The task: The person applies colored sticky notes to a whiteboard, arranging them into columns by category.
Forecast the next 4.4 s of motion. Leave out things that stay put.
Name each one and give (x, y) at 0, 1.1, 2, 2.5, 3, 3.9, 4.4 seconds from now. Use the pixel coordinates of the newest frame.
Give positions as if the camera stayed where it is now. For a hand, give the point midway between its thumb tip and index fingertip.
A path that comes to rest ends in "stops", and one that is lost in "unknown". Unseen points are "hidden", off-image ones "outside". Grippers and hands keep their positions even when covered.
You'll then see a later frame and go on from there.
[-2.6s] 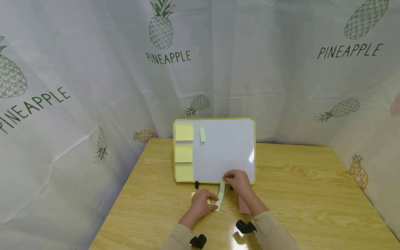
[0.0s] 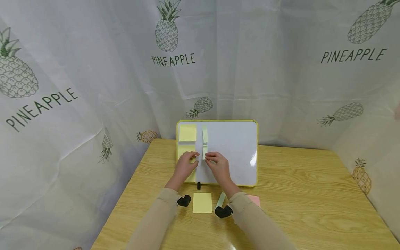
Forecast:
left hand: (200, 160) (202, 159) (203, 160) (202, 160) (202, 160) (204, 162) (207, 172)
right hand: (205, 160) (205, 162) (206, 162) (208, 160) (207, 160) (212, 162) (216, 174)

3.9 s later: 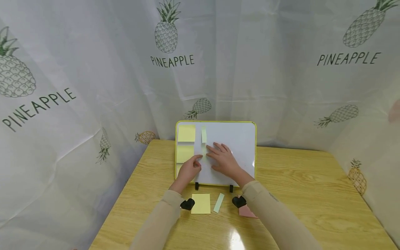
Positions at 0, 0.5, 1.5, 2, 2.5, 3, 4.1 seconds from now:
left hand: (203, 163) (206, 172) (215, 199) (216, 210) stops
right hand: (210, 163) (215, 175) (219, 201) (217, 208) (217, 209) (217, 208) (221, 205)

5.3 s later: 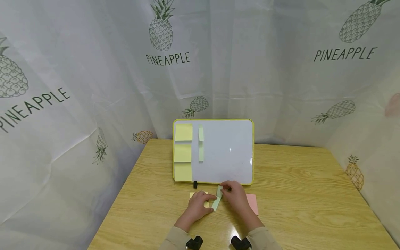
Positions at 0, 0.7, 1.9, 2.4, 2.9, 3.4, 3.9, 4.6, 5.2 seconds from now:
narrow light green sticky note: (219, 191) (222, 190) (224, 182) (220, 179) (211, 176) (204, 172) (200, 171) stops
left hand: (217, 208) (217, 208) (218, 208) (216, 205) (203, 186) (192, 173) (193, 172) (199, 175) (200, 174)
right hand: (222, 191) (226, 187) (227, 180) (222, 178) (215, 178) (207, 181) (202, 180) stops

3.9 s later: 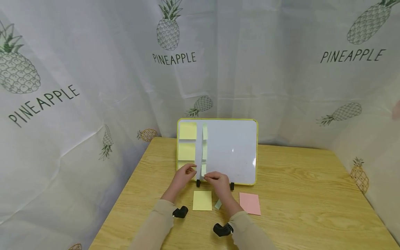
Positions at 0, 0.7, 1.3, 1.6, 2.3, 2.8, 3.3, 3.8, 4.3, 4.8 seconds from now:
left hand: (197, 171) (202, 173) (203, 173) (203, 173) (204, 173) (204, 173) (204, 173) (205, 174) (209, 179) (220, 187)
right hand: (205, 179) (204, 180) (206, 181) (209, 178) (207, 170) (208, 170) (207, 170) (210, 171) (215, 176) (230, 189)

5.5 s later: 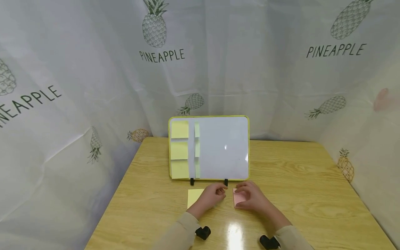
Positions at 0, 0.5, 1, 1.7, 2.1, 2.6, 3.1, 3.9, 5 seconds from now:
square pink sticky note: (240, 198) (240, 198) (240, 201) (240, 200) (244, 198) (246, 190) (247, 183) stops
left hand: (229, 196) (231, 202) (232, 204) (232, 203) (231, 202) (232, 207) (233, 204) stops
right hand: (238, 202) (237, 208) (236, 208) (239, 204) (241, 203) (243, 199) (244, 197) (244, 197) (252, 193)

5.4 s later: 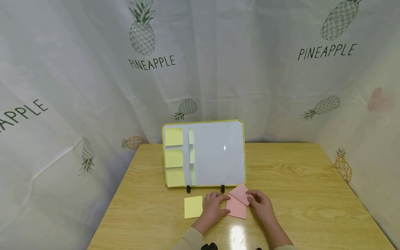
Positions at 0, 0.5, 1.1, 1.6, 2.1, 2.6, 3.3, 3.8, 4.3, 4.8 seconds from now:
square pink sticky note: (240, 194) (242, 192) (242, 190) (244, 188) (242, 179) (237, 168) (229, 145) (216, 138) (211, 134) (211, 133)
left hand: (232, 208) (232, 208) (232, 208) (233, 208) (233, 208) (232, 208) (224, 182) (209, 163) (200, 147) (200, 134)
right hand: (250, 197) (252, 194) (253, 190) (255, 189) (254, 183) (249, 171) (236, 155) (223, 147) (218, 142) (217, 142)

